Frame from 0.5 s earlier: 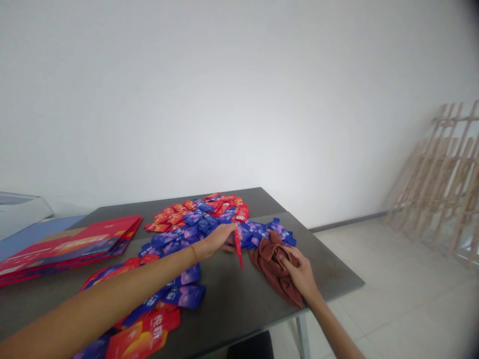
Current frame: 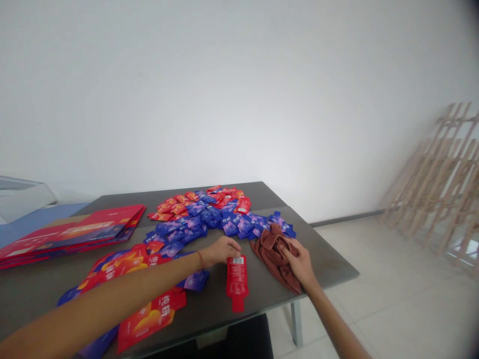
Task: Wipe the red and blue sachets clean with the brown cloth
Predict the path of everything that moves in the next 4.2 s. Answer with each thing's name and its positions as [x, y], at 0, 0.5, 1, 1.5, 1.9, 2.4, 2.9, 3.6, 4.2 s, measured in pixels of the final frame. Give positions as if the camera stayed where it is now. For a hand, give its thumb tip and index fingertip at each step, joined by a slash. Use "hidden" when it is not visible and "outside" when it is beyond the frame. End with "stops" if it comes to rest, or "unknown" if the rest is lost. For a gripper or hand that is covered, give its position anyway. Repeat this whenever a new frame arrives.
brown cloth: [275, 256] [276, 257] [274, 258] [244, 258] [234, 267] [238, 247] [236, 273] [236, 251] [264, 248]
red sachet: [237, 280] [240, 269] [238, 268] [236, 274] [237, 274] [239, 273] [237, 259] [238, 275] [238, 267]
left hand: [246, 252]/[242, 253] [238, 274]/[244, 275] [232, 319]/[245, 304] [238, 320]/[246, 306] stops
right hand: [281, 245]/[279, 240] [281, 247]/[279, 241] [278, 251]/[276, 243] [252, 268]/[240, 259] [238, 282]/[231, 276] [241, 255]/[235, 248] [241, 290]/[232, 279] [241, 263]/[233, 254] [264, 241]/[262, 233]

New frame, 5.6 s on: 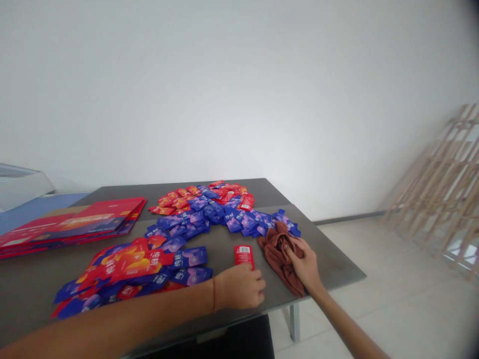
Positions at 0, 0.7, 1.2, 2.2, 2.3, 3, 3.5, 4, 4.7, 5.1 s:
red sachet: [244, 259] [244, 258] [245, 267] [246, 267] [246, 267] [247, 269] [249, 270] [245, 263] stops
left hand: [259, 296]/[252, 298] [260, 297]/[254, 298] [242, 263]/[238, 249] [238, 261]/[237, 259] [239, 261]/[237, 257] [240, 263]/[242, 259] [250, 276]/[260, 275] [254, 276]/[249, 280] [279, 336]/[278, 292] [269, 344]/[273, 301]

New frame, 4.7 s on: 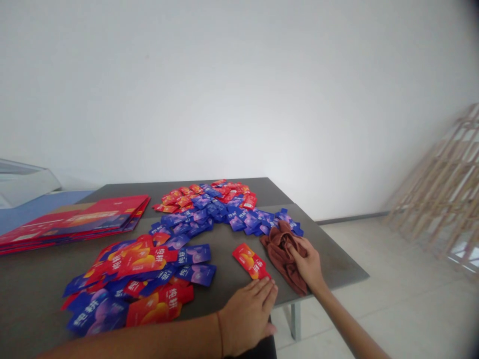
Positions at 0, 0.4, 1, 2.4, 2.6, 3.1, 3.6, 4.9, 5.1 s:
brown cloth: [284, 255] [284, 256] [285, 255] [244, 277] [244, 269] [251, 251] [240, 272] [280, 249] [279, 250]
red sachet: [250, 262] [252, 262] [255, 261] [247, 258] [242, 290] [245, 279] [242, 297] [251, 263] [251, 262]
left hand: [282, 333]/[280, 291] [271, 341]/[276, 299] [253, 344]/[264, 294] [234, 324]/[242, 306] [234, 322]/[242, 305] [234, 323]/[243, 305] [233, 321]/[241, 306] [259, 288]/[250, 261] [256, 281]/[250, 260]
right hand: [289, 244]/[288, 239] [289, 244]/[287, 239] [290, 245]/[288, 239] [247, 301]/[239, 284] [246, 285]/[241, 274] [252, 258]/[246, 249] [245, 293]/[238, 279] [282, 239]/[281, 235] [282, 239]/[281, 234]

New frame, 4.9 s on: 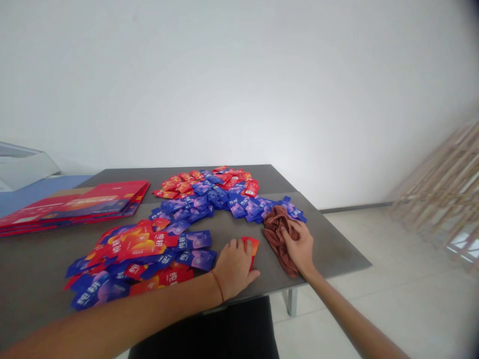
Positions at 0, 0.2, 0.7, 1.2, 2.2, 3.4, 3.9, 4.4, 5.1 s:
red sachet: [251, 249] [251, 248] [254, 246] [168, 219] [179, 221] stops
left hand: [258, 273]/[250, 247] [255, 267]/[250, 246] [250, 257]/[249, 235] [161, 228]/[173, 210] [157, 218]/[166, 215] [249, 273]/[263, 256] [247, 276]/[263, 256] stops

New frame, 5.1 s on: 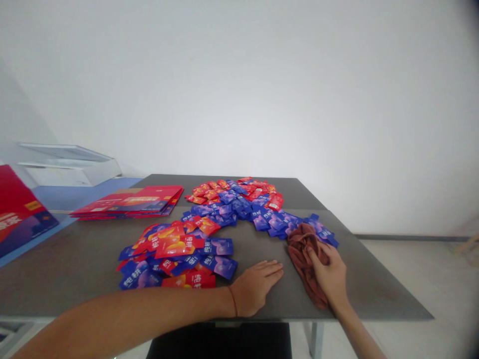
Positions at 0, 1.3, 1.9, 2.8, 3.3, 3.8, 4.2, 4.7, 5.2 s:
red sachet: [275, 201] [278, 199] [282, 201] [270, 224] [260, 270] [258, 257] stops
left hand: [267, 294]/[286, 275] [283, 210]/[280, 203] [283, 202]/[277, 196] [257, 235]/[270, 220] [263, 259]/[272, 268] [275, 291]/[278, 286] [269, 298]/[277, 289] [267, 295]/[273, 279] [266, 293]/[271, 277]

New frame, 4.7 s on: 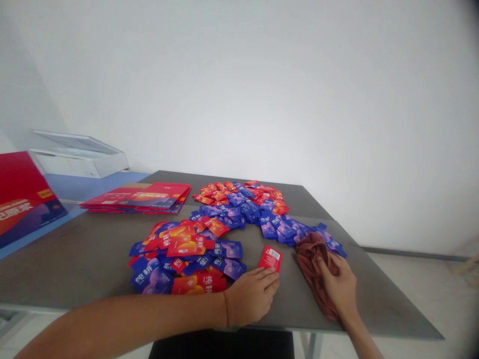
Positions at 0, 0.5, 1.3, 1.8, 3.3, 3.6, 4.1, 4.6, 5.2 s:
brown cloth: [317, 271] [316, 272] [309, 267] [305, 261] [275, 256] [268, 268] [271, 255] [279, 247] [322, 251]
red sachet: [269, 262] [268, 261] [269, 266] [268, 265] [266, 270] [266, 271] [265, 272] [266, 266] [276, 262]
left hand: [276, 301]/[282, 285] [274, 299]/[280, 283] [270, 306]/[271, 294] [267, 310]/[268, 296] [269, 315]/[271, 299] [268, 312]/[270, 300] [268, 315]/[270, 300] [266, 308]/[266, 302] [274, 277]/[273, 250]
right hand: [318, 258]/[320, 253] [318, 258]/[320, 253] [305, 277]/[305, 246] [309, 272]/[300, 260] [284, 268]/[268, 257] [276, 286]/[260, 276] [278, 266]/[265, 261] [285, 254]/[275, 243] [325, 259]/[321, 246]

